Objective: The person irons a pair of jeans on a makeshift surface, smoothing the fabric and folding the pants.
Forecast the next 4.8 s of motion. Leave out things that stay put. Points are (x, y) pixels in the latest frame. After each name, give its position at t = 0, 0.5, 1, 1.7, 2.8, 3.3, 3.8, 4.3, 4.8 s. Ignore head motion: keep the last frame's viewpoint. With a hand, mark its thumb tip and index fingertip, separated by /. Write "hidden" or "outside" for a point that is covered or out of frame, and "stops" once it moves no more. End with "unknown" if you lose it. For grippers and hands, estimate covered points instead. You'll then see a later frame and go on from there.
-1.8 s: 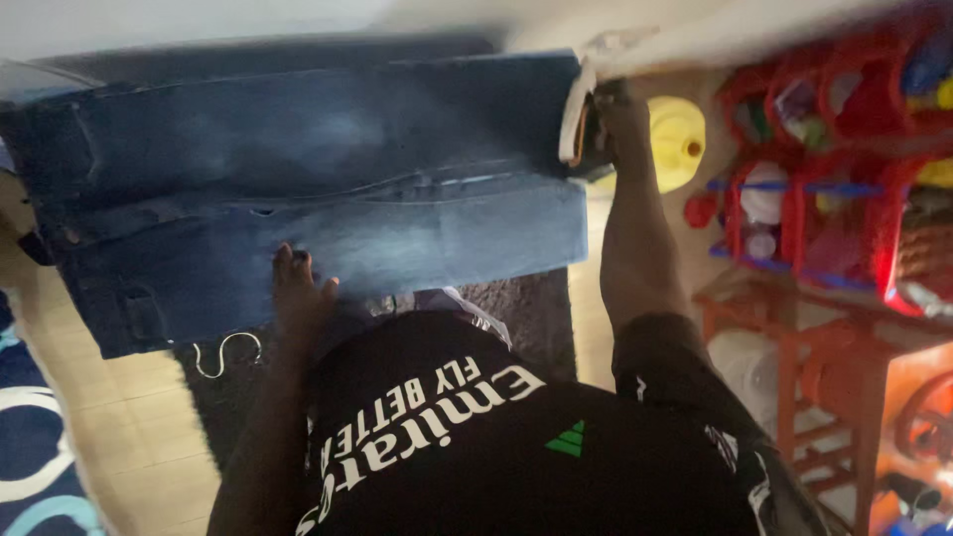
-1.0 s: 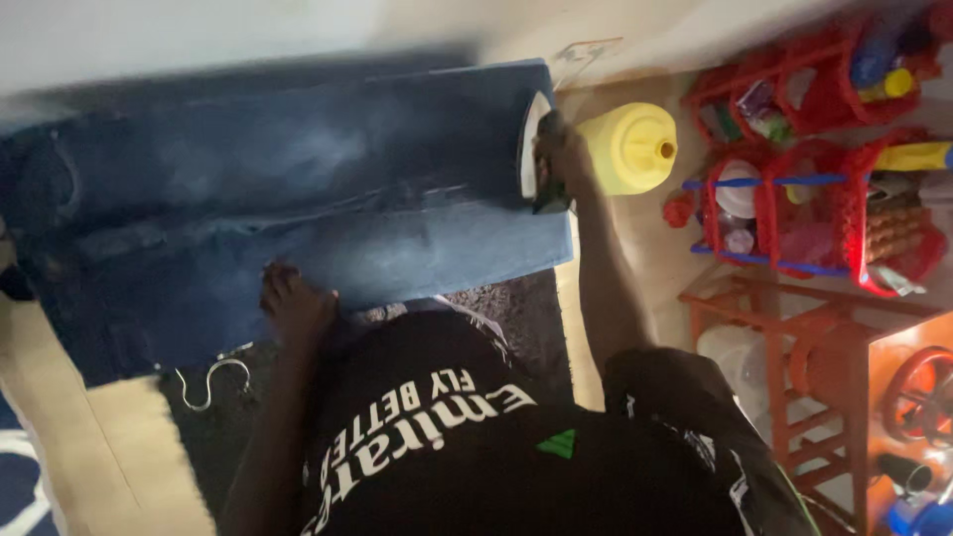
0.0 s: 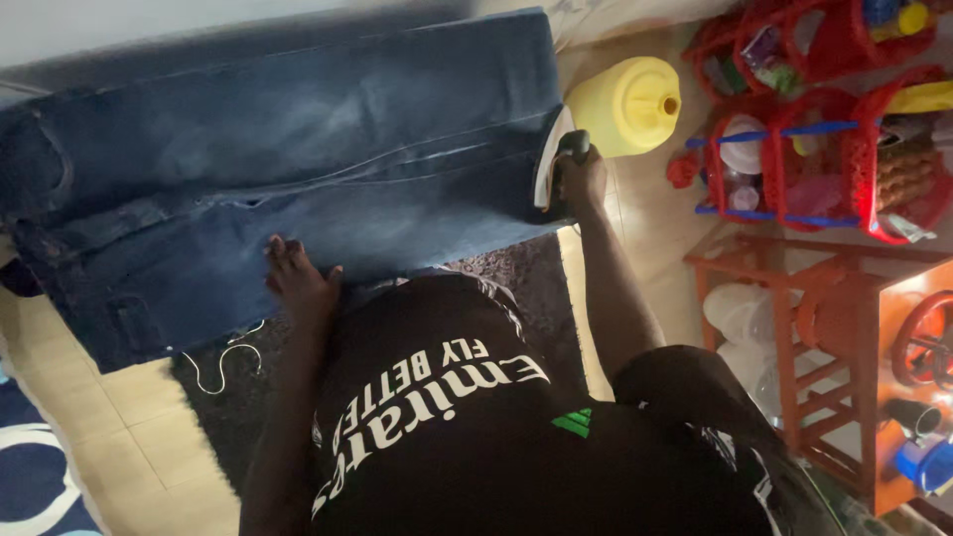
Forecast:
white clothes iron with black handle: (558, 161) (522, 121) (524, 89) (477, 113) (409, 113) (410, 161) (416, 156) (330, 171) (284, 217)
left hand: (341, 267)/(295, 242) (338, 284)/(300, 248) (342, 285)/(313, 255) (354, 290)/(321, 267) (350, 268)/(344, 257) (334, 270)/(344, 269) (324, 275)/(335, 272) (252, 299)/(263, 294) (240, 312)/(254, 307)
right hand: (561, 160)/(566, 158) (532, 120)/(530, 102) (525, 77)/(520, 77) (480, 117)/(472, 87) (406, 104)/(416, 82) (416, 167)/(401, 156) (418, 156)/(417, 133) (324, 165)/(325, 147) (280, 220)/(287, 203)

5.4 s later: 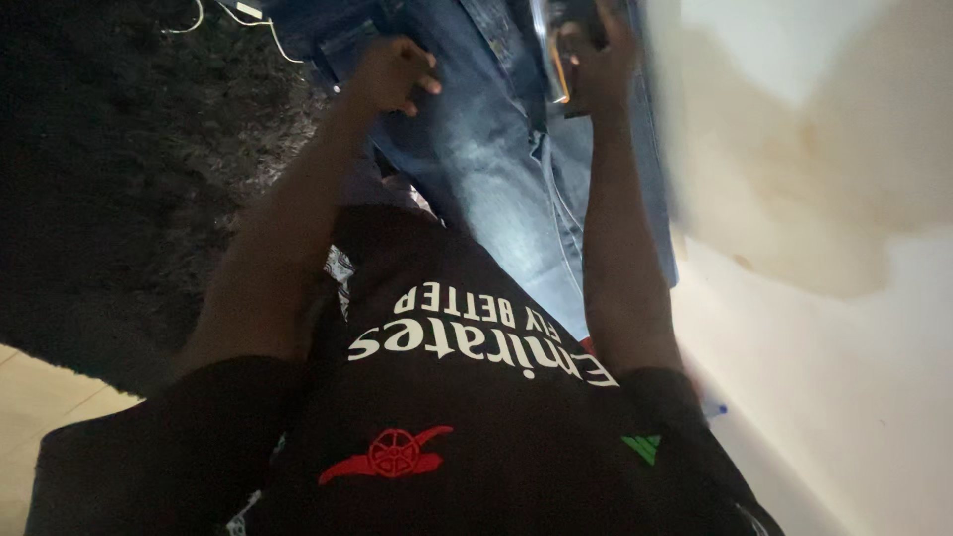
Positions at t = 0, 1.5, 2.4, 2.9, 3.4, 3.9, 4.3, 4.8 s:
white clothes iron with black handle: (563, 45) (543, 245) (521, 224) (477, 202) (463, 179) (442, 174) (433, 169) (394, 91)
left hand: (429, 56)/(428, 65) (406, 71)/(406, 76) (405, 146)/(398, 146) (417, 135)/(407, 118) outside outside outside outside
right hand: (565, 32)/(578, 15) (534, 261)/(558, 235) (514, 230)/(535, 206) (477, 218)/(498, 198) (456, 184)/(481, 179) (438, 178)/(463, 176) (427, 175)/(451, 174) (378, 120)/(402, 110)

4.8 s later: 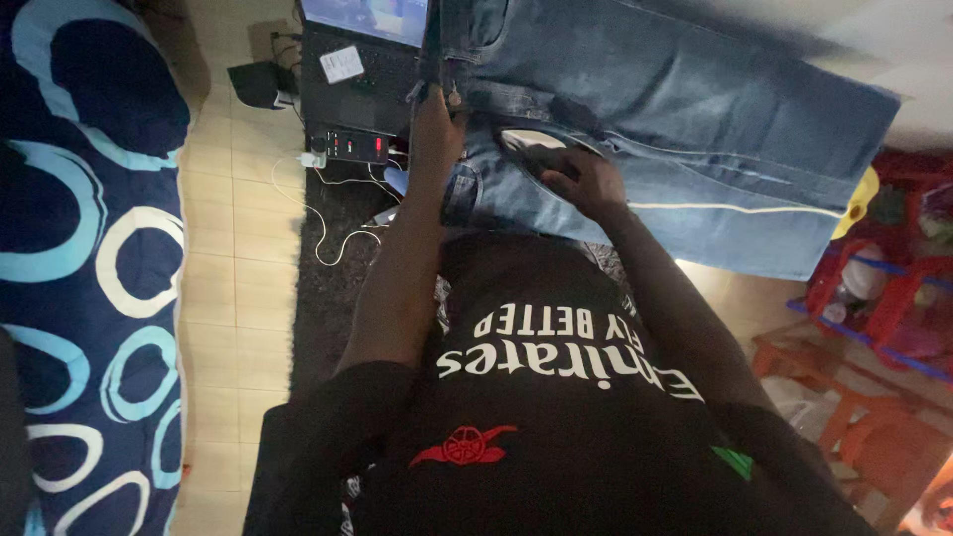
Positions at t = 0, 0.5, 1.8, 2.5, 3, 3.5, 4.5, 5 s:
white clothes iron with black handle: (543, 155) (560, 154) (567, 175) (557, 148) (552, 156) (553, 149) (602, 178) (605, 184)
left hand: (466, 106)/(444, 91) (458, 108)/(442, 97) (521, 114)/(520, 92) (520, 109)/(515, 97) (517, 107)/(520, 91) (506, 132)/(504, 111) (513, 171)/(511, 128) (516, 167)/(514, 122)
right hand: (543, 180)/(555, 162) (561, 169)/(571, 147) (555, 202)/(565, 177) (549, 171)/(560, 145) (535, 174)/(538, 151) (537, 167)/(547, 141) (598, 188)/(610, 163) (609, 195)/(613, 178)

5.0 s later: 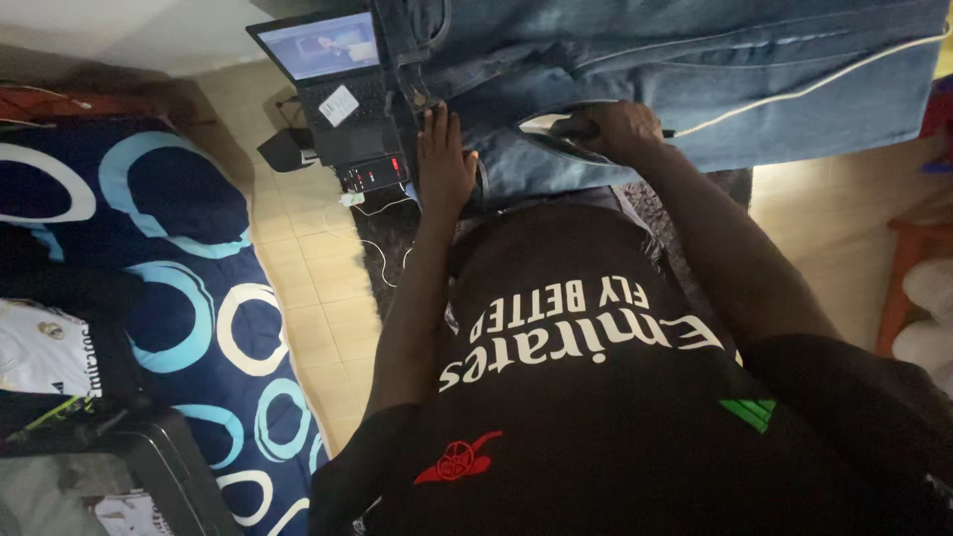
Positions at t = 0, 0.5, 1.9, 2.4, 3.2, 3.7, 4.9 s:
white clothes iron with black handle: (570, 132) (578, 123) (553, 164) (632, 79) (648, 67) (661, 89) (591, 120)
left hand: (476, 154)/(453, 114) (477, 156)/(454, 114) (467, 151)/(447, 110) (466, 161)/(444, 120) (457, 155)/(415, 149) (455, 123)/(455, 126) (504, 135)/(504, 142)
right hand: (578, 142)/(577, 122) (583, 133)/(587, 107) (556, 180)/(546, 167) (630, 66)/(645, 48) (650, 71)/(659, 50) (657, 91)/(667, 66) (603, 135)/(588, 105)

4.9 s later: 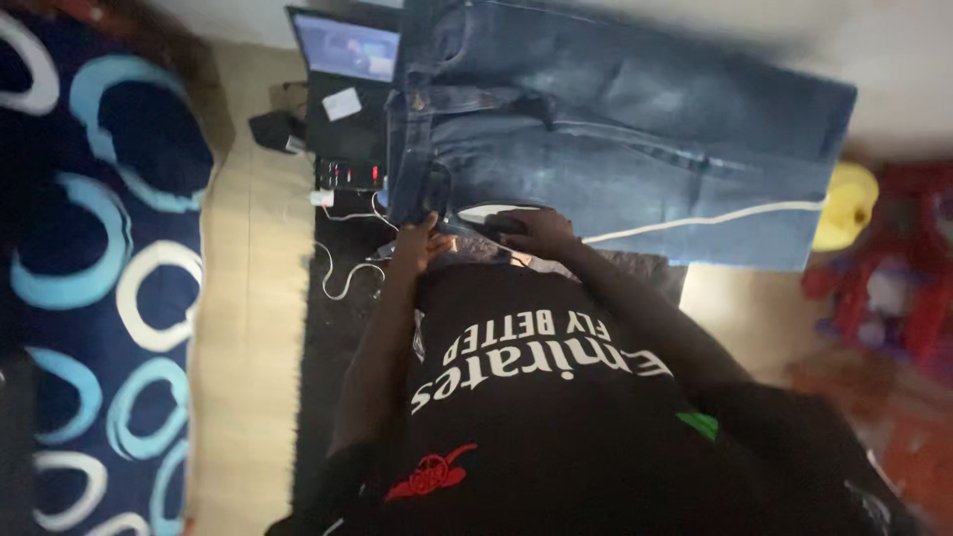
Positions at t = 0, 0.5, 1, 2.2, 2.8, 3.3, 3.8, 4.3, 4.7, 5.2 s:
white clothes iron with black handle: (503, 225) (524, 230) (542, 204) (570, 187) (592, 192) (601, 201) (602, 208) stops
blue denim jeans: (610, 134) (610, 134) (610, 134) (667, 167) (660, 164) (656, 165) (649, 160) (646, 161) stops
right hand: (509, 240)/(505, 213) (523, 252)/(521, 226) (537, 216)/(536, 194) (570, 199)/(575, 180) (593, 195)/(607, 178) (608, 192)/(628, 182) (598, 213)/(616, 198) (595, 216)/(614, 204) (601, 215)/(613, 209) (596, 214)/(611, 213)

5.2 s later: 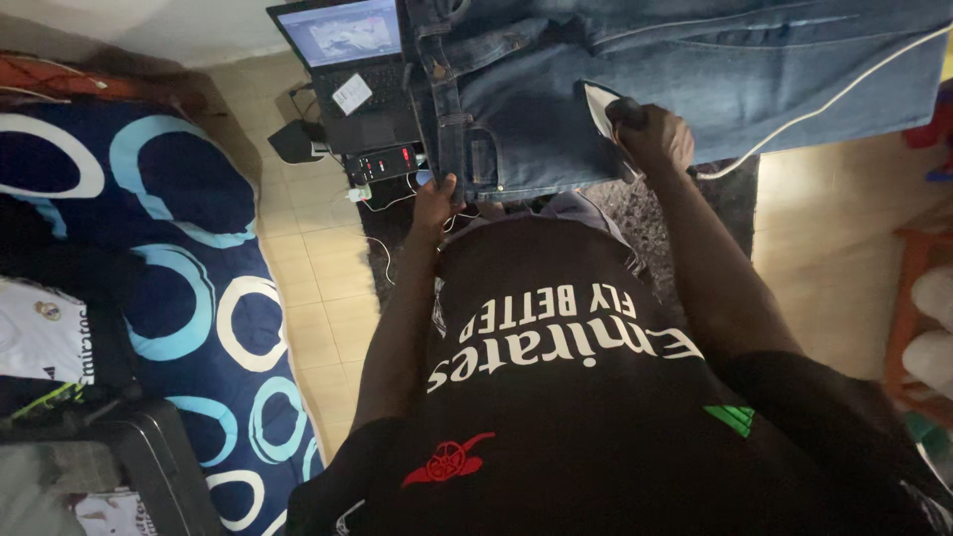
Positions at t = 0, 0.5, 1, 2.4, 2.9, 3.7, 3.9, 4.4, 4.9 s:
white clothes iron with black handle: (616, 119) (602, 130) (570, 151) (591, 137) (594, 141) (614, 120) stops
blue denim jeans: (648, 52) (646, 55) (649, 60) (645, 64) (646, 65) (647, 73) (654, 68) (650, 58) (618, 41)
left hand: (451, 175)/(455, 180) (451, 176)/(456, 180) (453, 176)/(457, 177) (445, 172)/(448, 173) (447, 173)/(449, 172) (448, 172)/(452, 174) (447, 174)/(451, 174) (438, 177)/(444, 176) (417, 172)/(420, 175)
right hand: (616, 122)/(634, 115) (604, 138)/(622, 125) (575, 161)/(588, 143) (601, 146)/(617, 132) (600, 150)/(618, 136) (608, 126)/(615, 118) (615, 115)/(626, 113) (623, 109)/(645, 94) (615, 111)/(644, 93)

